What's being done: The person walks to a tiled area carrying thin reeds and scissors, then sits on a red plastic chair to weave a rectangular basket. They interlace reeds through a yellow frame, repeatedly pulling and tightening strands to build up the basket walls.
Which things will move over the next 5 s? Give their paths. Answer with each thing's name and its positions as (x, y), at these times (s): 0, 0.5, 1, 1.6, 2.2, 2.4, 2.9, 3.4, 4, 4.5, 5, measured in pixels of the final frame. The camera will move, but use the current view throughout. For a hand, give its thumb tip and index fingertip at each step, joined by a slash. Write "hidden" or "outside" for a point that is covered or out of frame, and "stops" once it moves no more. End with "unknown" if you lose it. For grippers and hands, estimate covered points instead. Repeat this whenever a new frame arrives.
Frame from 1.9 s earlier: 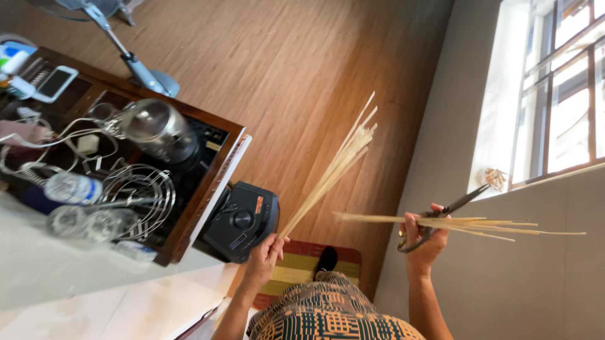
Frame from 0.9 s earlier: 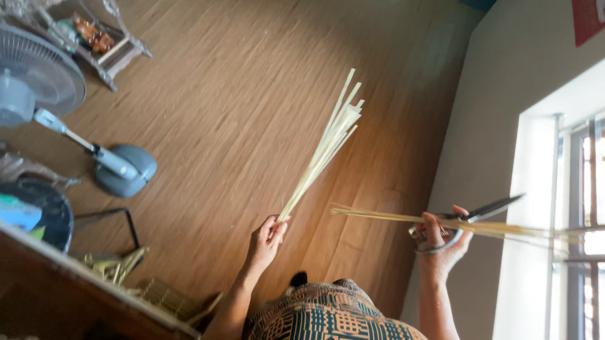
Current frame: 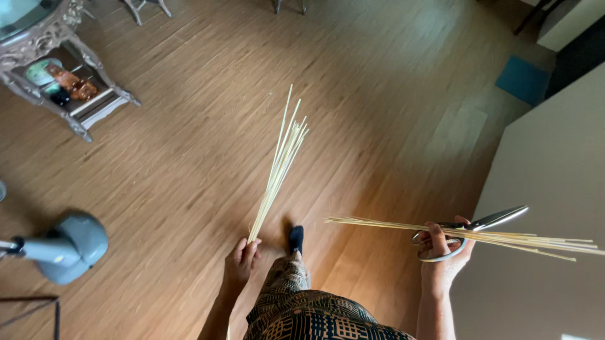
thick bundle of pale reeds: (268, 198) (345, 93) (360, 44) outside outside outside outside outside outside outside outside
thin bundle of tan reeds: (463, 234) (476, 137) (493, 35) outside outside outside outside outside outside outside outside
large metal scissors: (468, 228) (487, 135) (498, 32) outside outside outside outside outside outside outside outside
left hand: (254, 244)/(259, 243) (318, 110)/(319, 116) (344, 62)/(346, 65) outside outside outside outside outside outside outside outside
right hand: (434, 226)/(457, 218) (460, 129)/(481, 130) (477, 33)/(493, 31) outside outside outside outside outside outside outside outside

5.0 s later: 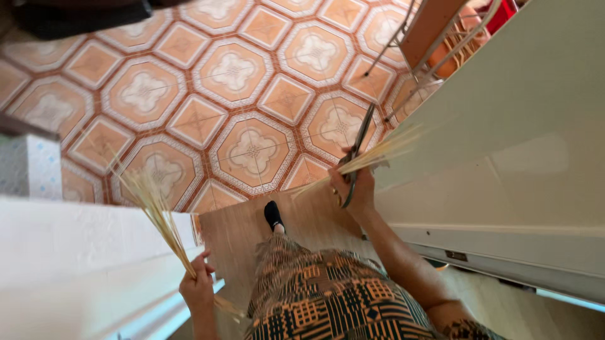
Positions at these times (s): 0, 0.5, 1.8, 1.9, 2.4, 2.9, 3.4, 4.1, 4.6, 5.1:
thick bundle of pale reeds: (171, 236) (213, 67) outside outside outside outside outside outside outside outside
thin bundle of tan reeds: (359, 162) (369, 89) outside outside outside outside outside outside outside outside
large metal scissors: (354, 156) (376, 82) outside outside outside outside outside outside outside outside
left hand: (200, 257)/(208, 254) (209, 89)/(215, 91) outside outside outside outside outside outside outside outside
right hand: (333, 170)/(345, 151) (349, 87)/(368, 77) outside outside outside outside outside outside outside outside

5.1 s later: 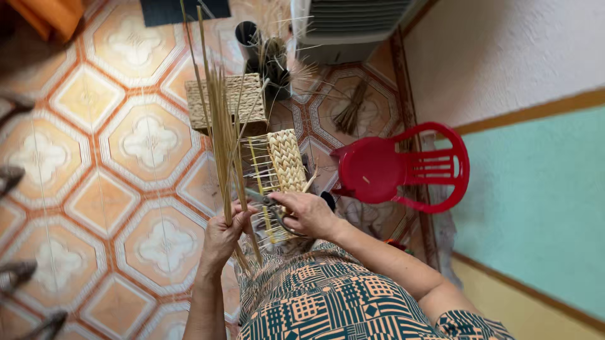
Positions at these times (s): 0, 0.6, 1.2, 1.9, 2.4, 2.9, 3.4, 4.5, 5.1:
thick bundle of pale reeds: (220, 161) (205, 160) (188, 166) (193, 162) (186, 178) (175, 232) (180, 236) (191, 222) (252, 171)
thin bundle of tan reeds: (237, 170) (229, 176) (214, 173) (221, 162) (215, 177) (206, 218) (200, 222) (194, 208) (253, 155)
large metal scissors: (265, 200) (255, 205) (245, 193) (254, 163) (246, 181) (242, 199) (237, 201) (230, 200) (282, 165)
red plastic chair: (371, 170) (371, 170) (371, 170) (371, 170) (371, 170) (361, 187) (363, 181) hidden (337, 173)
left hand: (248, 212)/(256, 211) (251, 204)/(255, 200) (237, 201)/(240, 196) (253, 182)/(253, 181) (244, 196)/(247, 193) (239, 221)/(242, 216) (234, 224)/(241, 218) (220, 214)/(228, 209) (265, 163)/(269, 162)
right hand: (285, 218)/(272, 193) (284, 223)/(267, 197) outside outside outside (331, 173)/(332, 165) (327, 177)/(333, 173) (323, 171)/(326, 167) (334, 147)/(332, 152)

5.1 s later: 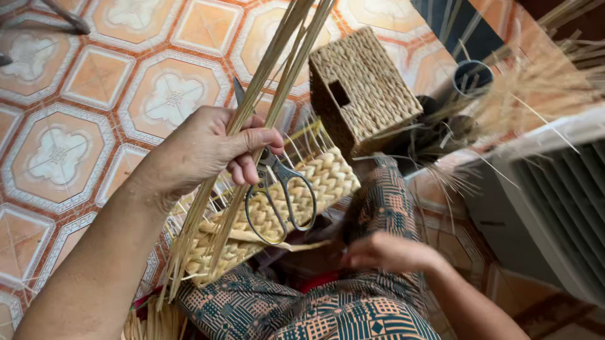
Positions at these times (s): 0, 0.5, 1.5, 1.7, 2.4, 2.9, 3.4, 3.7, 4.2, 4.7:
thick bundle of pale reeds: (244, 113) (319, 155) (306, 122) (313, 122) (377, 153) (342, 144) (343, 150) (341, 149) (331, 148) (333, 151)
thin bundle of tan reeds: (277, 104) (349, 147) (328, 120) (333, 125) (401, 167) (574, 212) (513, 194) (511, 172) (515, 179) (516, 164)
large metal scissors: (268, 159) (350, 200) (374, 98) (371, 99) (377, 101) stops
left hand: (269, 133)/(277, 144) (348, 168)/(346, 175) (335, 145)/(324, 151) (340, 147)/(330, 152) (397, 182)/(392, 168) (354, 159)/(357, 174) (352, 172)/(356, 188) (352, 169)/(356, 184) (342, 169)/(347, 184) (344, 169)/(350, 185)
right hand: (358, 265)/(350, 263) (383, 226)/(355, 200) (381, 101)/(383, 95) (381, 112)/(384, 104) (385, 192)/(378, 191) (528, 211)/(523, 212) (464, 194)/(465, 193) (474, 189)/(475, 189) (465, 181)/(466, 180) (482, 165)/(483, 166)

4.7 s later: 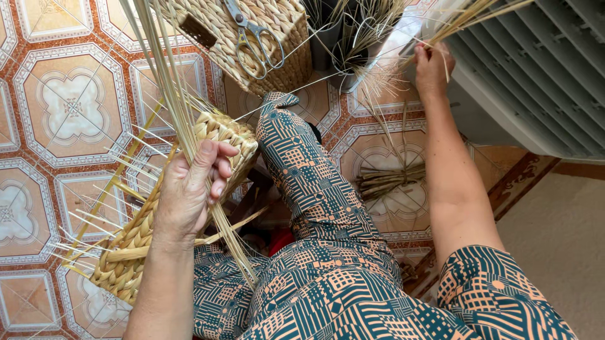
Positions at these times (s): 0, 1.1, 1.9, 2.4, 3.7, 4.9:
thick bundle of pale reeds: (183, 127) (178, 124) (175, 120) (172, 115) (168, 117) (182, 84)
thin bundle of tan reeds: (454, 25) (453, 100) (414, 43) (395, 60) (389, 57) (400, 24)
left hand: (208, 144)/(231, 155) (205, 144)/(228, 154) (201, 141)/(225, 151) (201, 140)/(223, 149) (196, 139)/(218, 149) (197, 83)/(217, 88)
right hand: (416, 44)/(418, 44) (405, 86)/(402, 85) (372, 55)/(370, 51) (356, 65)/(356, 58) (355, 63)/(362, 48) (274, 164)/(260, 141)

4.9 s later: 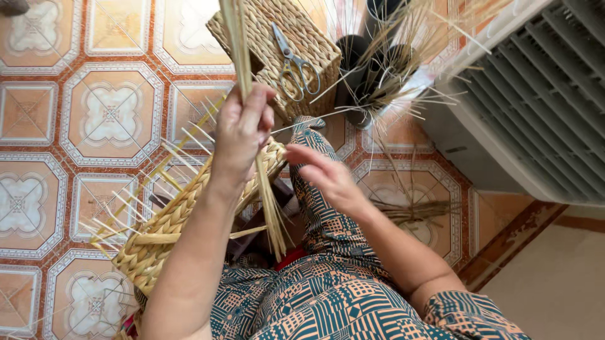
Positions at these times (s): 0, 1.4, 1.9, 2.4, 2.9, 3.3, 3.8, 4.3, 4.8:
thick bundle of pale reeds: (246, 90) outside (316, 1) (337, 14) (358, 15) (343, 25) (350, 33) (344, 28) (358, 21)
left hand: (259, 90)/(271, 97) outside (335, 7)/(336, 2) (347, 30)/(344, 26) (346, 38)/(342, 18) (339, 54)/(340, 41) (298, 110)/(300, 96) (257, 183)/(260, 171) (244, 201)/(246, 190)
right hand: (304, 171)/(293, 150) (332, 30)/(336, 30) (335, 50)/(341, 49) (343, 64)/(347, 41) (352, 42)/(352, 37) (339, 53)/(346, 50) (351, 63)/(350, 54) (344, 60)/(349, 42) (347, 32)/(347, 28)

